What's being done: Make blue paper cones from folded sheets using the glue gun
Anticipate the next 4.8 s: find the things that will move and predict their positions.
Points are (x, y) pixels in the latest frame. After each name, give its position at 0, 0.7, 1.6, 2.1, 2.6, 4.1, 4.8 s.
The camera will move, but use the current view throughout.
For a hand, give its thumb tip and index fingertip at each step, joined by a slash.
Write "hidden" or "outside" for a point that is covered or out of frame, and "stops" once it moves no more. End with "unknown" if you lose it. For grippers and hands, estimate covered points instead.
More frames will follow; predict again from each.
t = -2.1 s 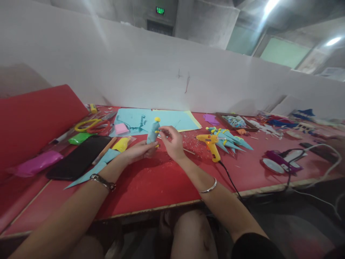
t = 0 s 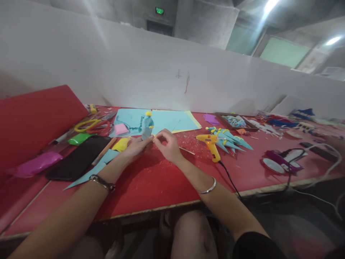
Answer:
blue paper cone with yellow trim: (147, 127) (144, 126) (144, 126) (146, 128) (148, 130) (145, 131) (152, 136)
left hand: (157, 137)/(147, 145) (153, 131)/(146, 142) (154, 132)/(151, 142) (156, 137)/(151, 144) (157, 144)/(153, 147) (153, 139)/(147, 145) (160, 146)/(146, 155)
right hand: (155, 139)/(156, 142) (157, 135)/(159, 135) (161, 131)/(161, 132) (163, 131)/(160, 129) (159, 138)/(153, 137) (168, 143)/(164, 144) (153, 140)/(156, 144)

